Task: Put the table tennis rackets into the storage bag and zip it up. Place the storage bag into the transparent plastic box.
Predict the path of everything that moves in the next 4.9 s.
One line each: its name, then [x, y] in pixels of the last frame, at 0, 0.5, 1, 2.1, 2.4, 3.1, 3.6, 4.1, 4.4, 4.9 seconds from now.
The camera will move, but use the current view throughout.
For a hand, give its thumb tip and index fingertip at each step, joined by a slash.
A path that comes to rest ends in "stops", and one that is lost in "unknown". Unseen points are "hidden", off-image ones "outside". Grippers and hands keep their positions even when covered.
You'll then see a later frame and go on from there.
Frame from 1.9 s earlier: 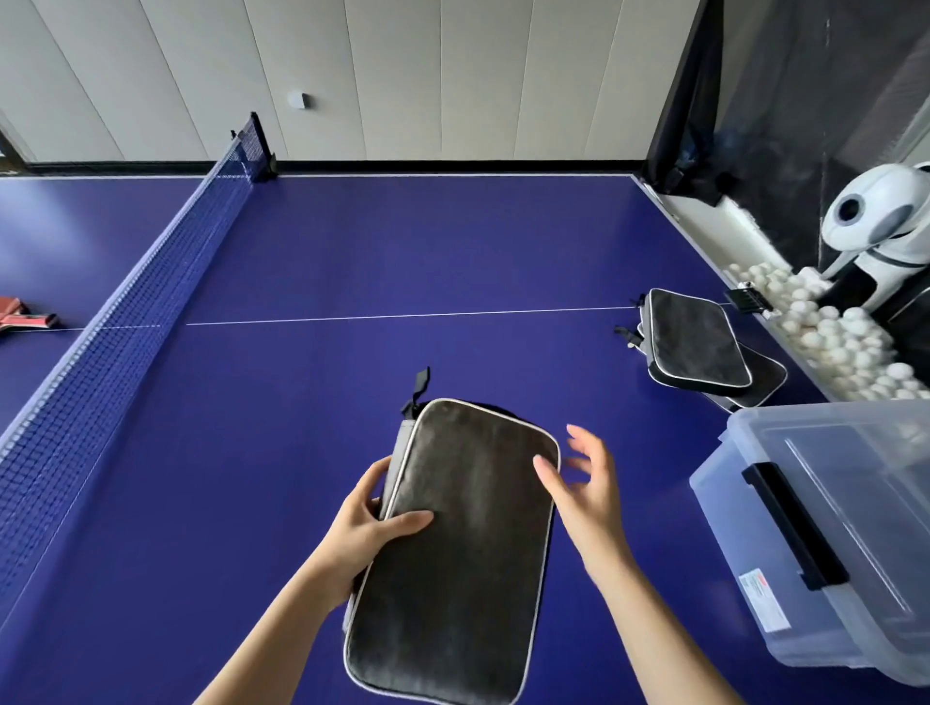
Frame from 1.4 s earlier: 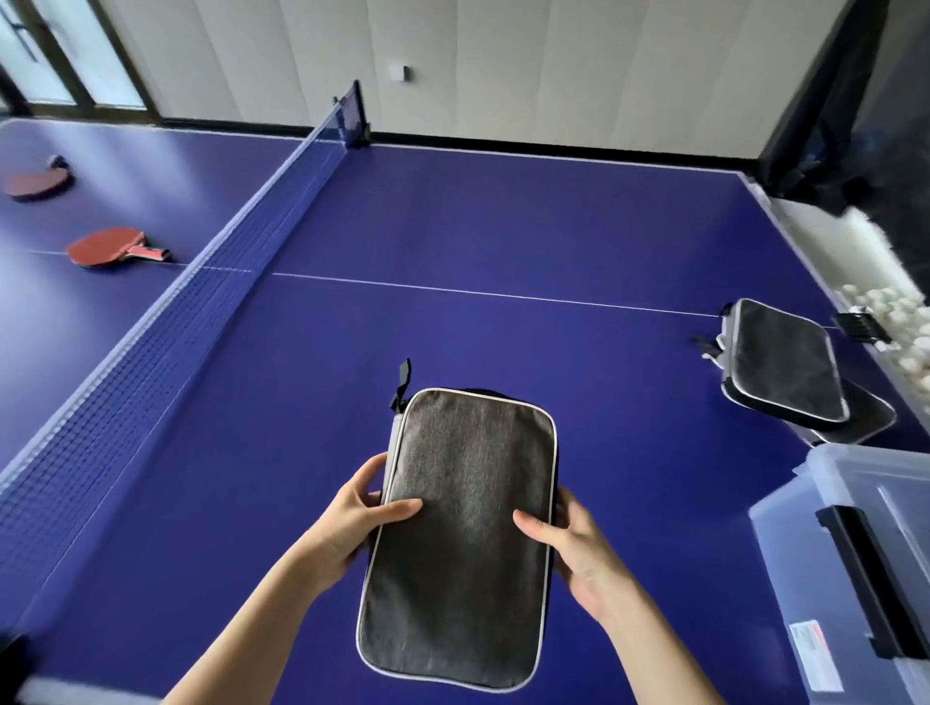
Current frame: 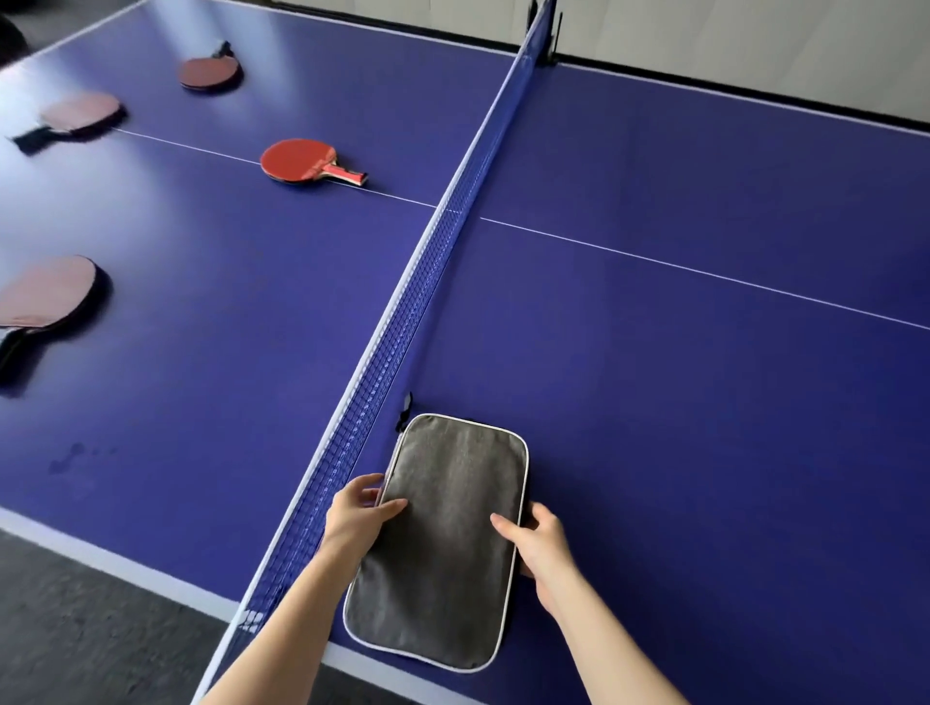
gray racket bag with white piping: [440, 539] [435, 532] [456, 494] stops
left hand: [405, 504]/[388, 481] [401, 497]/[378, 469] [508, 492]/[495, 441] outside outside outside outside outside outside outside
right hand: [489, 518]/[506, 509] [487, 519]/[516, 502] [563, 511]/[591, 471] outside outside outside outside outside outside outside

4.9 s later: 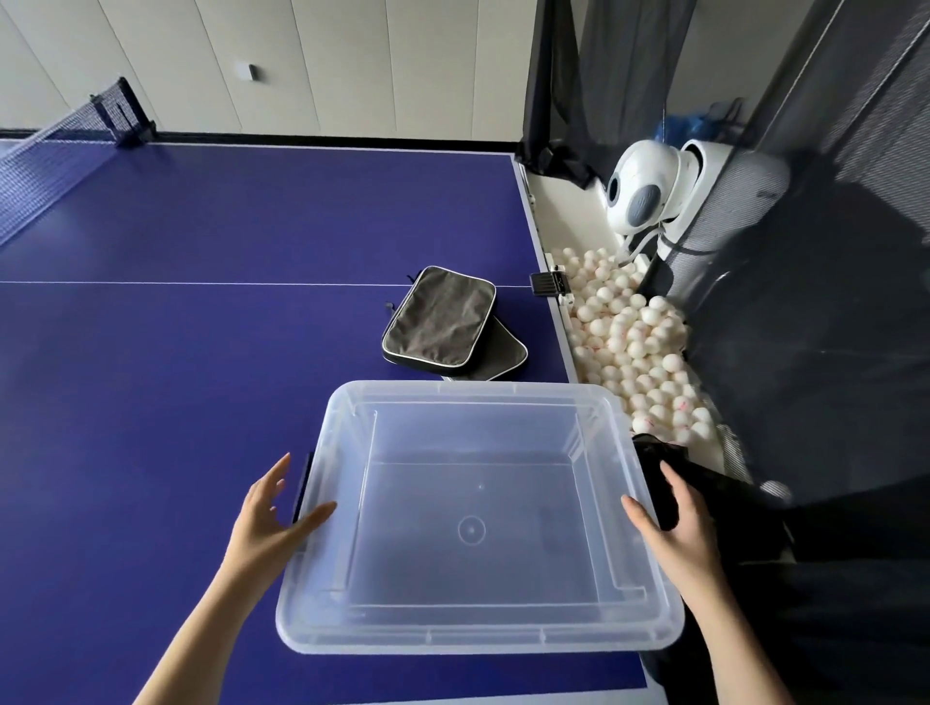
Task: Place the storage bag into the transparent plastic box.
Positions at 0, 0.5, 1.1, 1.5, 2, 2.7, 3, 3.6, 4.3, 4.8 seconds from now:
transparent plastic box lid: [478, 512] [479, 508] [461, 446] [387, 376] [244, 309] [250, 330] [267, 347] [273, 353] [263, 349] [270, 344]
left hand: [332, 505]/[294, 453] [343, 518]/[315, 479] [321, 471]/[302, 439] [241, 416]/[222, 382] [97, 337]/[73, 317] [152, 337]/[141, 325] [178, 356]/[164, 342] [185, 361]/[168, 347] [174, 358]/[151, 339] [128, 406]/[107, 376]
right hand: [622, 503]/[656, 464] [619, 513]/[639, 490] [602, 448]/[625, 447] [524, 367]/[549, 352] [364, 297]/[391, 291] [323, 325]/[347, 330] [335, 345]/[354, 345] [337, 352]/[364, 344] [317, 352]/[348, 334] [245, 386]/[276, 350]

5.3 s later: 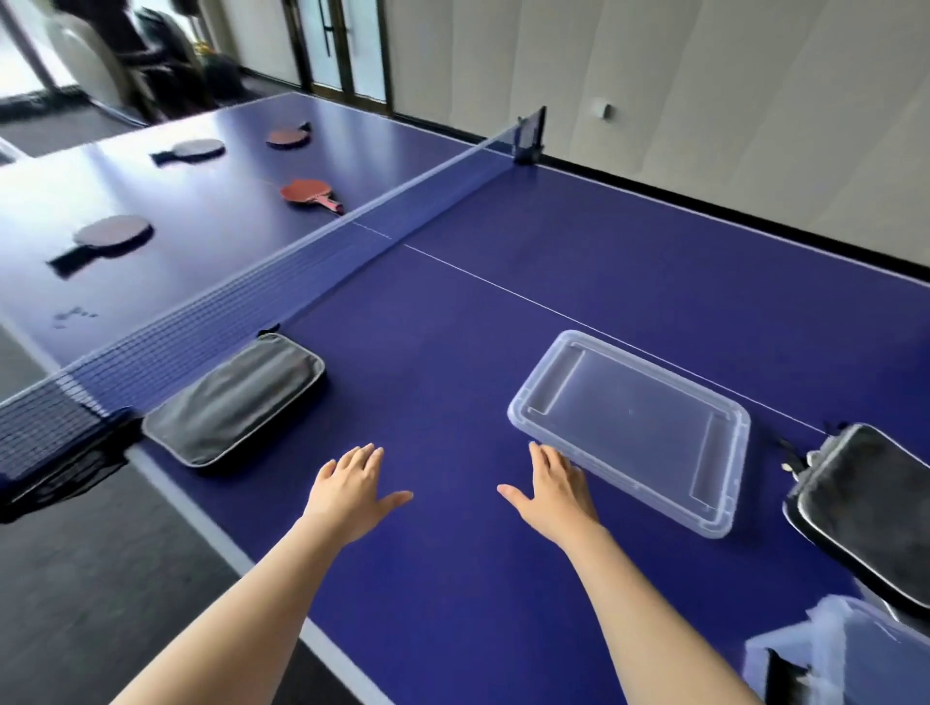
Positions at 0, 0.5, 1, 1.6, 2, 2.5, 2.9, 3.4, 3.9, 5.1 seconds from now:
gray racket bag with white piping: [237, 401] [237, 401] [237, 401] [237, 401] [245, 411] [247, 394] [266, 379] [327, 457] outside outside
left hand: [410, 485]/[378, 437] [201, 480]/[175, 436] [163, 421]/[140, 389] [222, 385]/[207, 368] [227, 395]/[229, 381] [224, 381]/[233, 367] [243, 367]/[260, 343] [308, 423]/[339, 392] outside/[483, 651] outside
right hand: [500, 478]/[536, 434] [313, 481]/[360, 434] [256, 447]/[305, 411] [270, 410]/[317, 406] [255, 407]/[305, 412] [258, 393]/[306, 392] [282, 396]/[322, 384] [338, 503]/[393, 493] outside outside

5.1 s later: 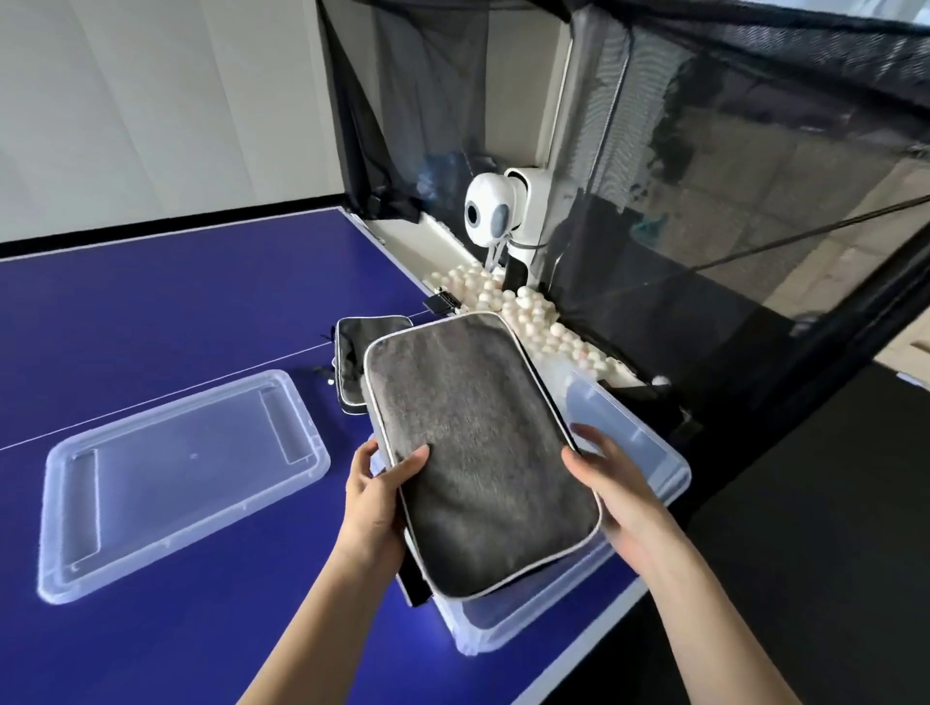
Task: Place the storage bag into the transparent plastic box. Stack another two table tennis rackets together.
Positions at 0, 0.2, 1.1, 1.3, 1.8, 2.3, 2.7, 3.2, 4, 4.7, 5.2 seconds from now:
gray racket bag with white piping: [477, 451] [484, 405] [555, 415] [546, 434] [523, 485] [524, 505] [525, 506] [498, 510] [498, 510] [498, 510] hidden
left hand: [430, 454]/[406, 435] [453, 427]/[417, 420] [482, 463]/[451, 441] [481, 490]/[448, 473] [482, 530]/[436, 518] [486, 552]/[447, 555] [487, 552]/[442, 557] [487, 516]/[441, 496] [439, 480]/[381, 451] outside unknown
right hand: [562, 452]/[562, 427] [565, 443]/[556, 423] [594, 375]/[573, 365] [572, 391]/[571, 383] [554, 468]/[555, 441] [550, 485]/[559, 453] [550, 482]/[561, 446] [549, 460]/[551, 421] [471, 450]/[456, 400] outside unknown

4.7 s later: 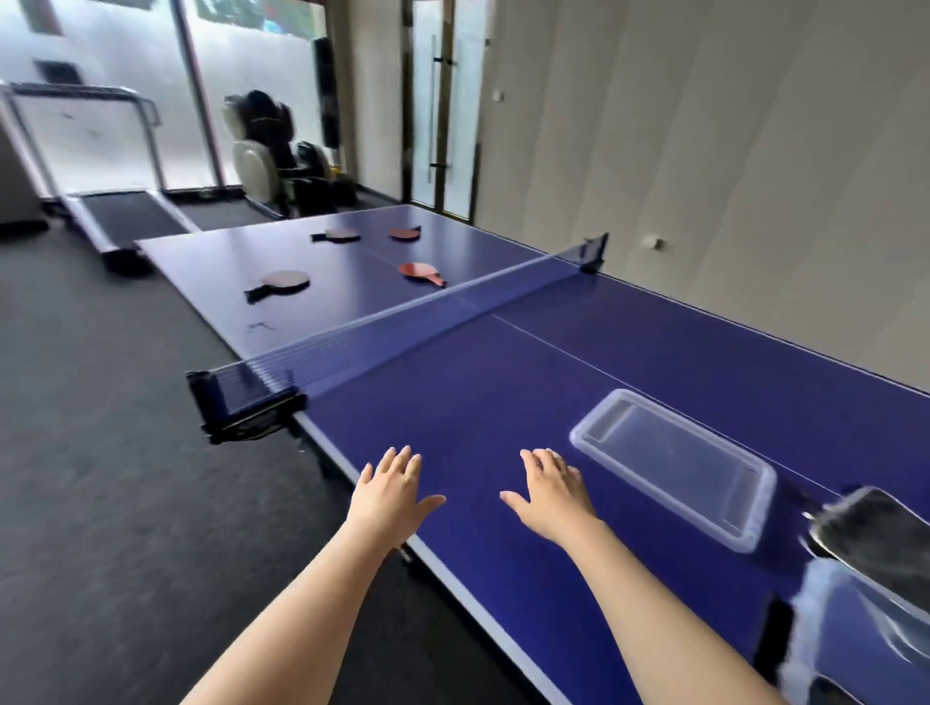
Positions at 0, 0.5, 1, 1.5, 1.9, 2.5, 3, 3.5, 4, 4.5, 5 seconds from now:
left hand: [444, 489]/[416, 443] [241, 460]/[205, 430] [181, 373]/[144, 355] [148, 332]/[120, 316] [103, 308]/[91, 292] [198, 272]/[198, 259] [266, 262]/[275, 252] [318, 274]/[329, 267] [350, 271]/[363, 277] [359, 293]/[362, 290] [360, 293]/[363, 289]
right hand: [503, 485]/[525, 442] [300, 444]/[322, 400] [231, 357]/[250, 328] [197, 327]/[217, 308] [179, 320]/[207, 309] [243, 284]/[269, 278] [293, 272]/[317, 269] [334, 276]/[358, 274] [385, 288]/[406, 285] [425, 278]/[442, 272] [420, 281]/[429, 283]

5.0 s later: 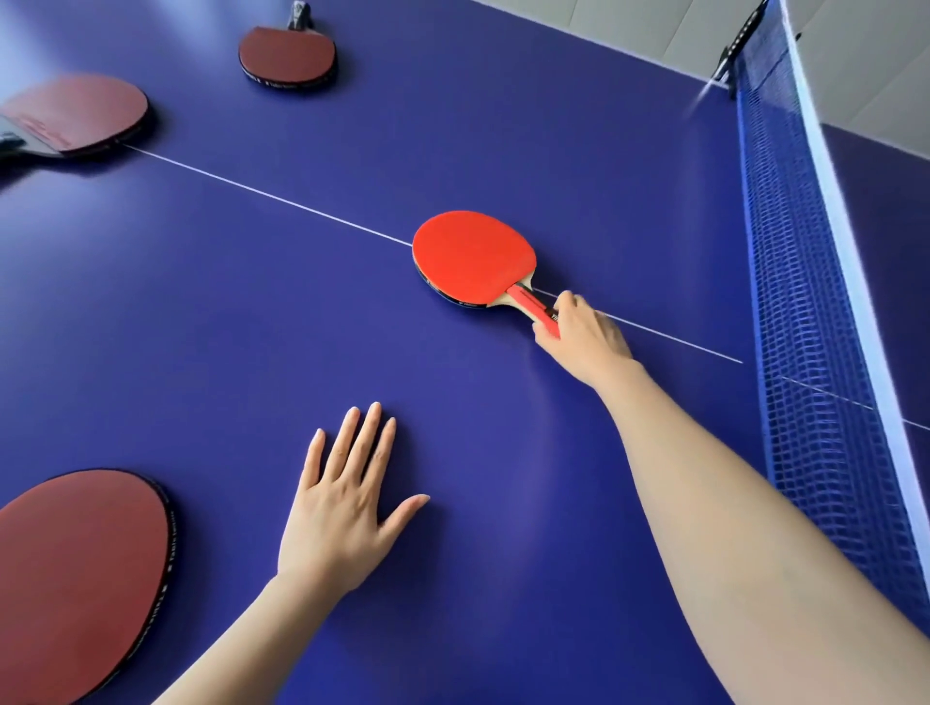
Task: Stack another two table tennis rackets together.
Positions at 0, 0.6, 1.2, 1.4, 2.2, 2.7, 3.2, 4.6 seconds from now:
bright red racket with red handle: [477, 262] [500, 363] [364, 644] outside outside outside outside outside
dark red racket with gray-black handle: [73, 584] [73, 584] [73, 582] [46, 596] outside outside outside outside
left hand: [419, 491]/[383, 429] [279, 609]/[268, 540] outside outside outside outside outside outside
right hand: [538, 320]/[561, 314] [516, 497]/[540, 516] outside outside outside outside outside outside

